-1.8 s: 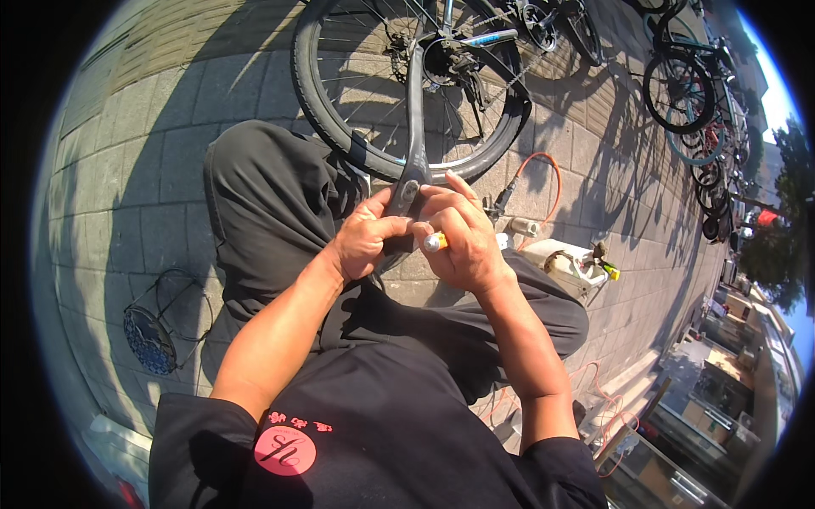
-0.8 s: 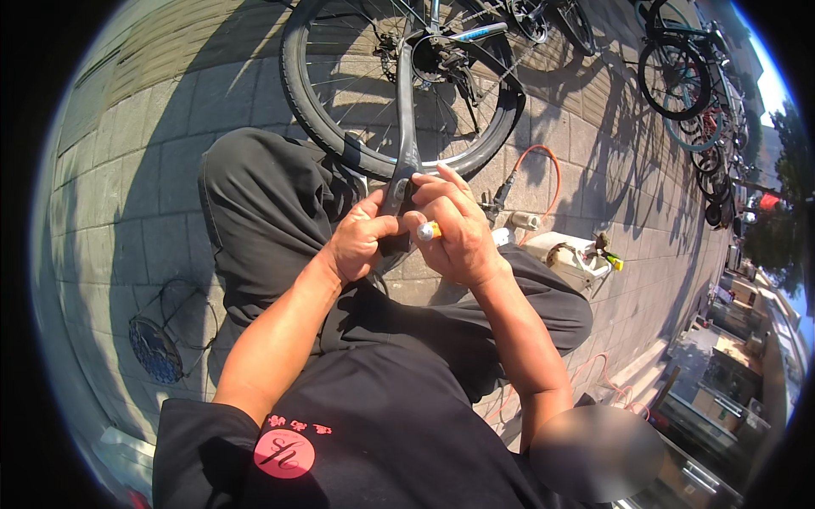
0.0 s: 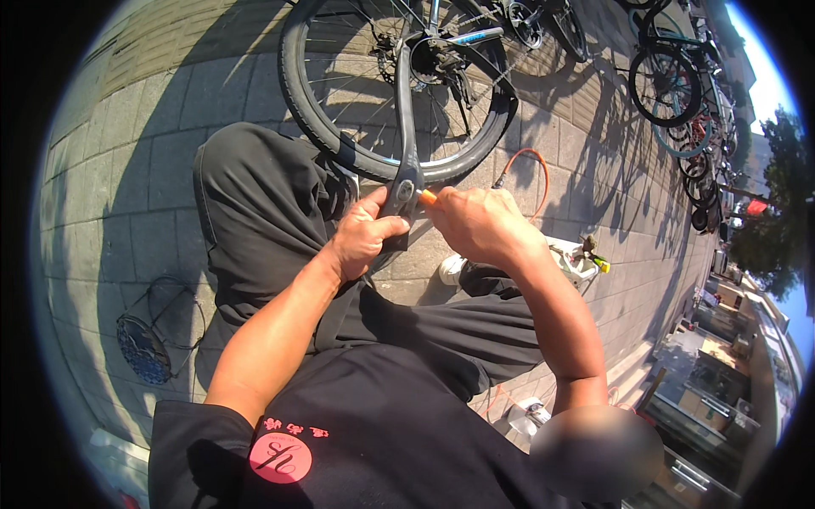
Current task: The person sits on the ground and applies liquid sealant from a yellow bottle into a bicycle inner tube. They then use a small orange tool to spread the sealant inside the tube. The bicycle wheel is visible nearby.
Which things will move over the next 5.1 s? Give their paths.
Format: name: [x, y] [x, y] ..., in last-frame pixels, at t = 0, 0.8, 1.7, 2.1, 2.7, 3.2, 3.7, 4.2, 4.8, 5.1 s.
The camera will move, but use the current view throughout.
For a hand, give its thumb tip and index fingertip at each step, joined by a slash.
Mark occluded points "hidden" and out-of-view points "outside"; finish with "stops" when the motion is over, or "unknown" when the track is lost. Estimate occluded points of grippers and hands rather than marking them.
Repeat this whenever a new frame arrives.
small yellow-orange sealant tube: [432, 200] [429, 193] [429, 192] [429, 202] [448, 233] [433, 230] [430, 229] [431, 201] [423, 200] [422, 201]
right hand: [433, 211]/[455, 217] [429, 203]/[454, 213] [430, 206]/[453, 216] [432, 217]/[453, 222] [420, 231]/[424, 223] [410, 225]/[414, 219] [407, 226]/[409, 221] [425, 215]/[440, 212] [422, 209]/[443, 220] [421, 209]/[443, 221]

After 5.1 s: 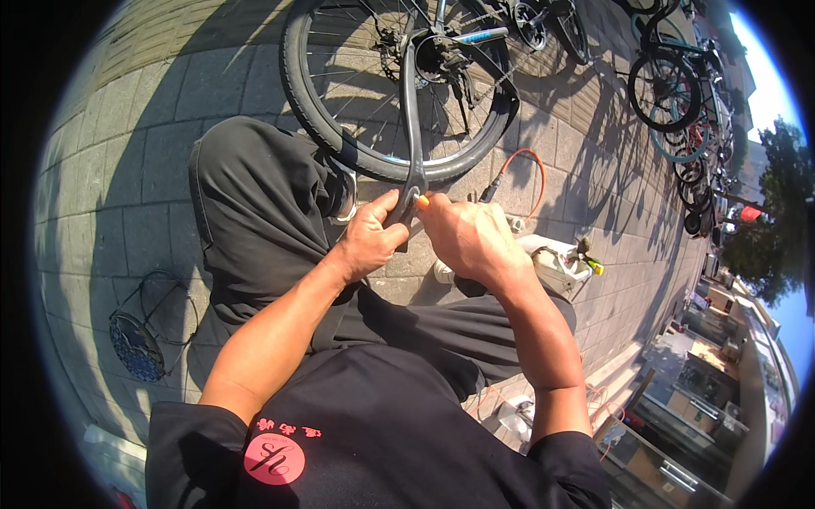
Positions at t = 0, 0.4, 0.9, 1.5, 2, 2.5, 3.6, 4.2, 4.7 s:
small yellow-orange sealant tube: [424, 202] [424, 203] [425, 202] [471, 211] [433, 245] [421, 237] [413, 246] stops
right hand: [423, 210]/[444, 223] [423, 210]/[444, 222] [426, 210]/[444, 219] [445, 213]/[454, 216] [410, 234]/[417, 235] [399, 232]/[412, 225] [399, 241]/[410, 229] stops

